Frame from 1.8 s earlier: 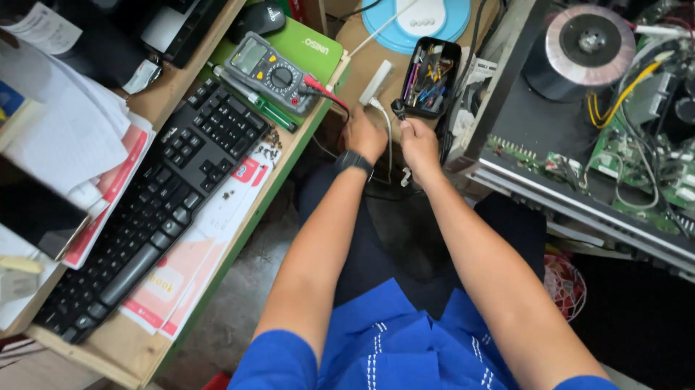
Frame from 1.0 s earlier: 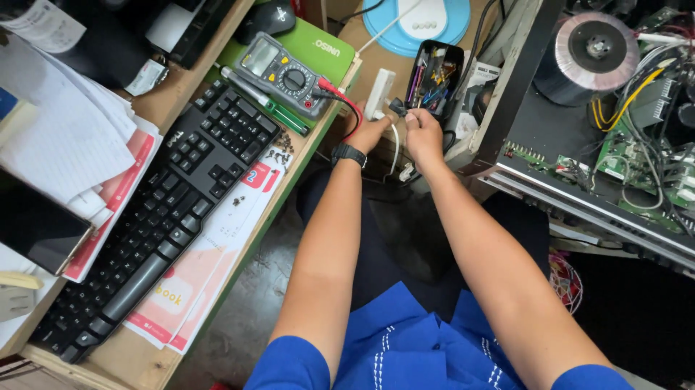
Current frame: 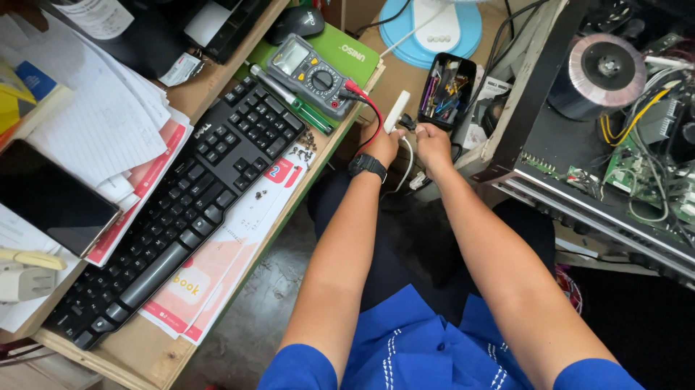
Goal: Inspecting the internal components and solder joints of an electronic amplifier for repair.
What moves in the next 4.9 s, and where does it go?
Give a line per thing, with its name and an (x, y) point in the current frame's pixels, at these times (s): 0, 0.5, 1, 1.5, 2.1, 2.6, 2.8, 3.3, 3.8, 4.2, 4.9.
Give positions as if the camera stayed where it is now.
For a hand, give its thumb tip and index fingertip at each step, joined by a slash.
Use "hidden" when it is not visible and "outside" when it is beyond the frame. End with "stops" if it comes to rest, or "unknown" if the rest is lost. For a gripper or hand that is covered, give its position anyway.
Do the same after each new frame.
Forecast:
white power strip: (396, 112) (393, 106) (376, 95) (377, 94) (378, 80) stops
black power plug with cord: (407, 122) (404, 116) (391, 94) stops
left hand: (404, 130)/(390, 118) (397, 126)/(388, 115) (381, 121)/(364, 96) (385, 129)/(367, 105) (394, 141)/(389, 122) (417, 130)/(398, 108) (420, 139)/(405, 115) (470, 196)/(471, 180) (547, 275)/(570, 245) (518, 310)/(525, 294) (532, 363)/(537, 352)
right hand: (420, 126)/(414, 124) (415, 123)/(414, 118) (394, 175)/(404, 156) (410, 222)/(411, 200) (465, 258)/(458, 240) (471, 249)/(462, 233) (489, 260)/(481, 243) (617, 307)/(617, 292) outside outside outside

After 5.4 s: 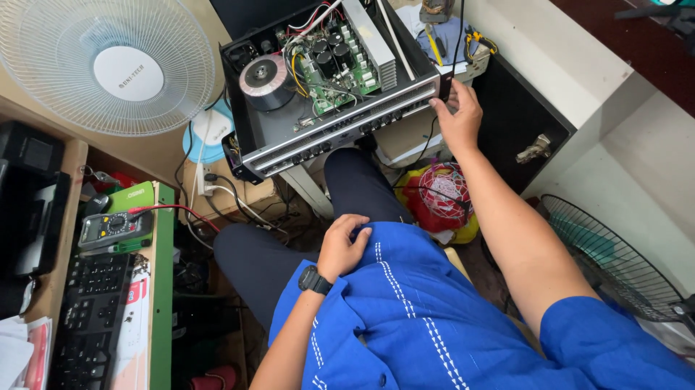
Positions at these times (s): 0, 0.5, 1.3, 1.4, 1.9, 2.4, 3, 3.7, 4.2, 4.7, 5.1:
left hand: (368, 228)/(369, 219) (369, 229)/(369, 220) (369, 229)/(369, 221) (370, 229)/(369, 220) (379, 215)/(380, 204) (378, 218)/(382, 211) stops

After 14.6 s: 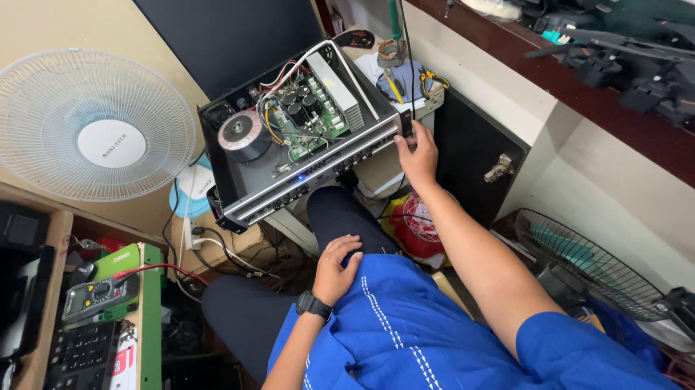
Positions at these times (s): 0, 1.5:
left hand: (360, 252)/(362, 245) (359, 210)/(364, 204)
right hand: (397, 136)/(411, 121) (356, 187)/(362, 184)

